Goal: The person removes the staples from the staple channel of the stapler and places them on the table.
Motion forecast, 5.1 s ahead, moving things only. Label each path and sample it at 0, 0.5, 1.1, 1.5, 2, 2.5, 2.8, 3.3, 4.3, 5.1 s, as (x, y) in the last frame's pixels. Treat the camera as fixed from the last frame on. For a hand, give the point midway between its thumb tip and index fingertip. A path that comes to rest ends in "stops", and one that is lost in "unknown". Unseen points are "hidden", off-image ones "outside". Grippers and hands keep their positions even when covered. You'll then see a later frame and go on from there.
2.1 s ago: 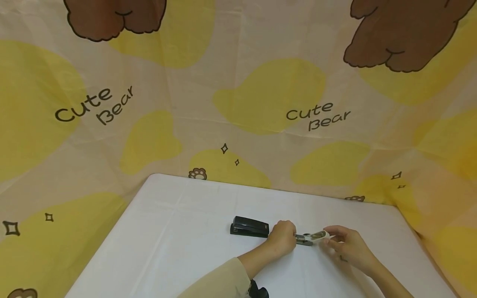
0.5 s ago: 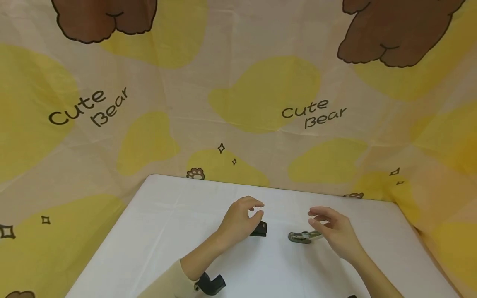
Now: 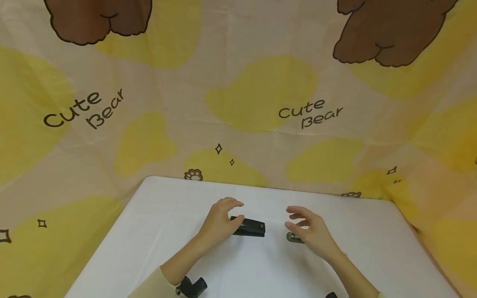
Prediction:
black stapler: (249, 227) (249, 227) (249, 227) (247, 227) (246, 228) (246, 233) (247, 236) (248, 243) (258, 258) (265, 264)
left hand: (241, 211) (233, 214) (231, 220) (231, 224) (231, 224) (231, 229) (232, 233) (234, 240) (243, 254) (249, 261)
right hand: (283, 217) (269, 218) (258, 225) (257, 231) (258, 230) (258, 236) (259, 239) (261, 246) (273, 262) (279, 268)

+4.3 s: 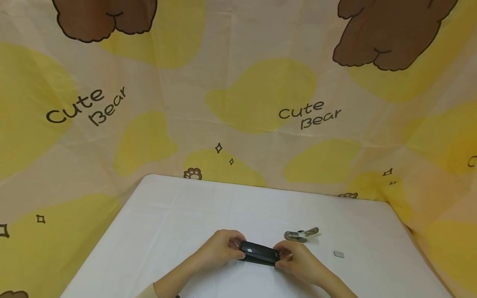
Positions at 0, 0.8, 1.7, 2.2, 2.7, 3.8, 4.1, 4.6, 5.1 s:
right hand: (272, 260) (278, 266) (255, 253) (246, 256) (245, 257) (251, 252) (254, 252) (257, 251) (261, 250)

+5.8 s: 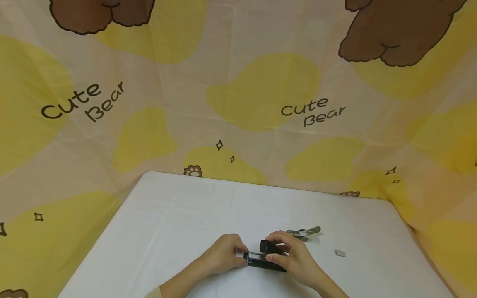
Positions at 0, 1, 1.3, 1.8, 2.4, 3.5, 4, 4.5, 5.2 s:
black stapler: (266, 259) (268, 260) (270, 260) (271, 261) (274, 261) (283, 261) stops
right hand: (263, 250) (273, 248) (276, 248) (283, 248) (289, 248) (312, 253) (316, 258) (316, 266) (324, 252)

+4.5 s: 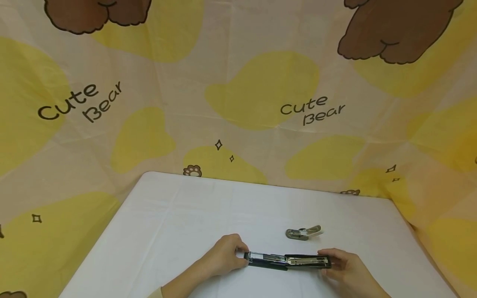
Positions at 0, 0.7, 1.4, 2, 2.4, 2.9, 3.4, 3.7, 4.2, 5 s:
black stapler: (287, 262) (287, 262) (286, 262) (279, 262) (271, 261) (264, 261) (260, 261) (257, 262) (255, 262) (311, 262)
right hand: (317, 265) (324, 251) (301, 249) (278, 258) (270, 264) (264, 265) (261, 265) (260, 264) (258, 261) (253, 259)

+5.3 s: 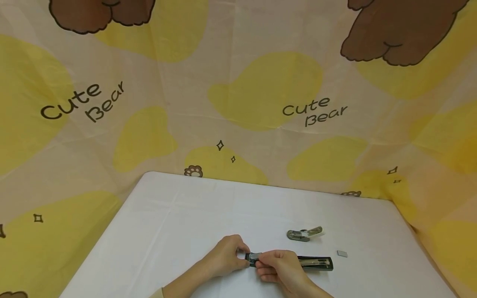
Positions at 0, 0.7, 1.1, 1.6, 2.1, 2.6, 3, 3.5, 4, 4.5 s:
black stapler: (313, 263) (262, 262) (274, 263) (284, 263) (288, 263) stops
long silver strip of staples: (256, 256) (265, 252) (276, 248) (292, 246) (309, 246) (328, 249) (344, 254) (343, 266) stops
right hand: (255, 260) (267, 255) (277, 253) (293, 250) (311, 251) (331, 253) (346, 256) (346, 270) (347, 272) (348, 274)

